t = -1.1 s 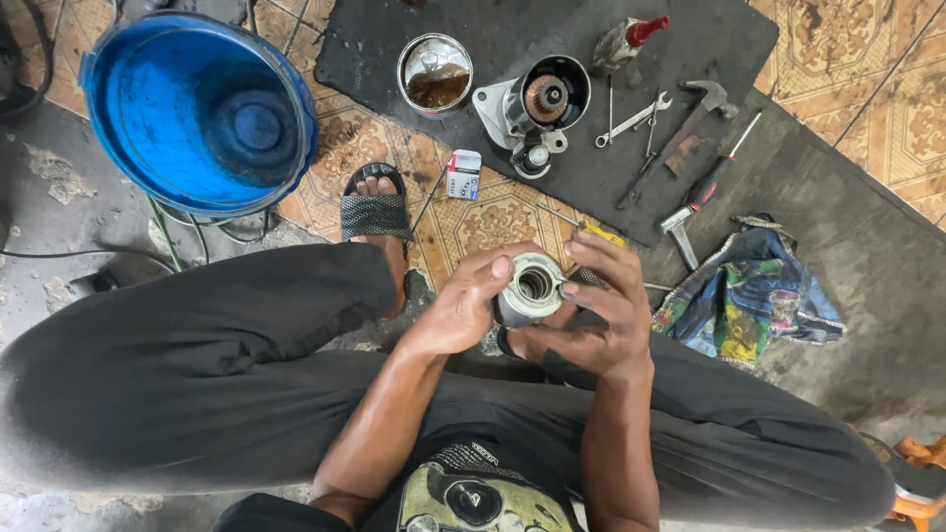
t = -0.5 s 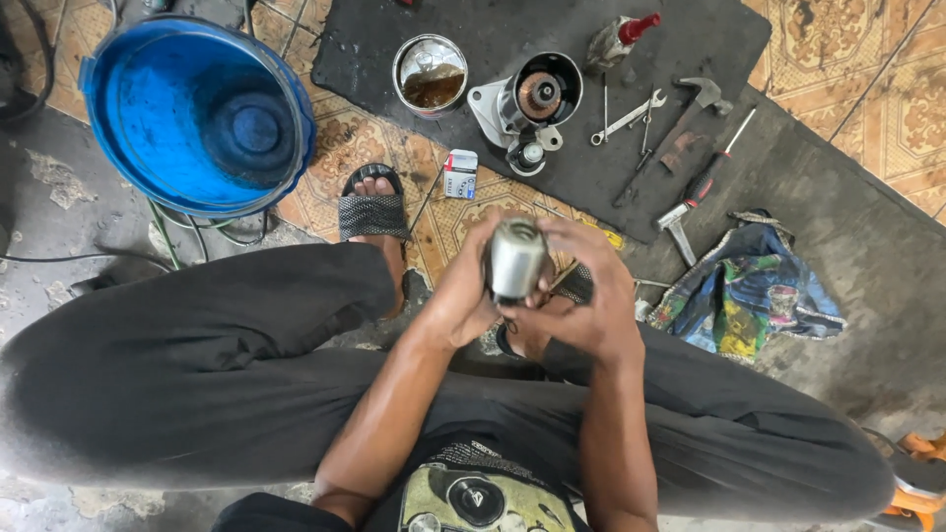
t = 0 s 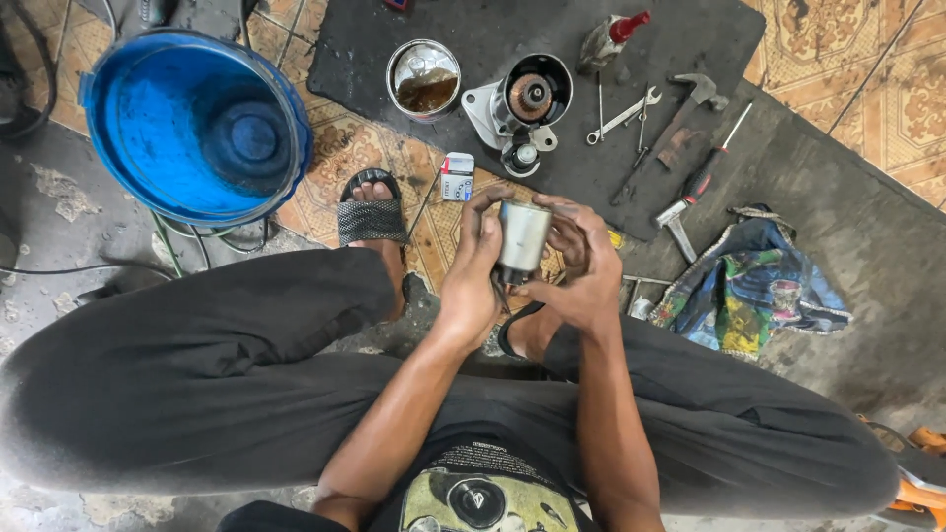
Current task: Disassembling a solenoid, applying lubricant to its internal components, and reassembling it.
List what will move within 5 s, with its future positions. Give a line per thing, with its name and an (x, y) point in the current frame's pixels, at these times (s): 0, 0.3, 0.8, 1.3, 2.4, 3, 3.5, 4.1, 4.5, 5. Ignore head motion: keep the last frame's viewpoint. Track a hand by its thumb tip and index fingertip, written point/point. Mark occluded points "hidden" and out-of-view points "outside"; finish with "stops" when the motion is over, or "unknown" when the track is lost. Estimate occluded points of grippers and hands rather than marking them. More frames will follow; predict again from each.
silver cylindrical solenoid: (522, 241) (541, 310) (559, 378) (566, 377) (530, 267) (517, 190) (544, 212) (541, 270) (551, 324) (548, 284)
left hand: (479, 218)/(499, 188) (514, 320)/(522, 280) (524, 401)/(539, 360) (534, 401)/(548, 365) (508, 253)/(508, 219) (498, 185)/(495, 171) (542, 244)/(524, 177) (534, 311)/(517, 238) (529, 359)/(522, 315) (535, 300)/(526, 262)
right hand: (509, 289)/(557, 211) (522, 362)/(570, 299) (560, 393)/(596, 396) (570, 394)/(601, 397) (522, 314)/(566, 239) (520, 218)/(544, 182) (543, 259)/(573, 195) (544, 307)/(580, 245) (562, 362)/(598, 310) (558, 333)/(590, 284)

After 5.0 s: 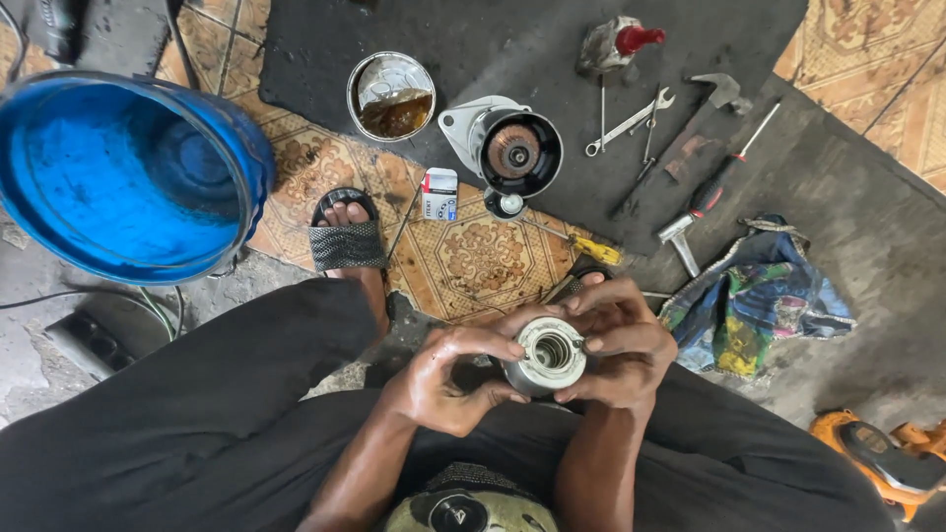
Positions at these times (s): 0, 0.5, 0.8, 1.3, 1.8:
silver cylindrical solenoid: (545, 356) (543, 339) (540, 334) (513, 264) (510, 256)
left hand: (531, 395)/(521, 355) (519, 387)/(508, 334) (522, 386)/(505, 330) (510, 294)/(487, 230) (502, 291)/(481, 230)
right hand: (554, 391)/(592, 346) (555, 385)/(589, 336) (552, 381)/(588, 325) (532, 258)/(546, 235) (528, 252)/(539, 230)

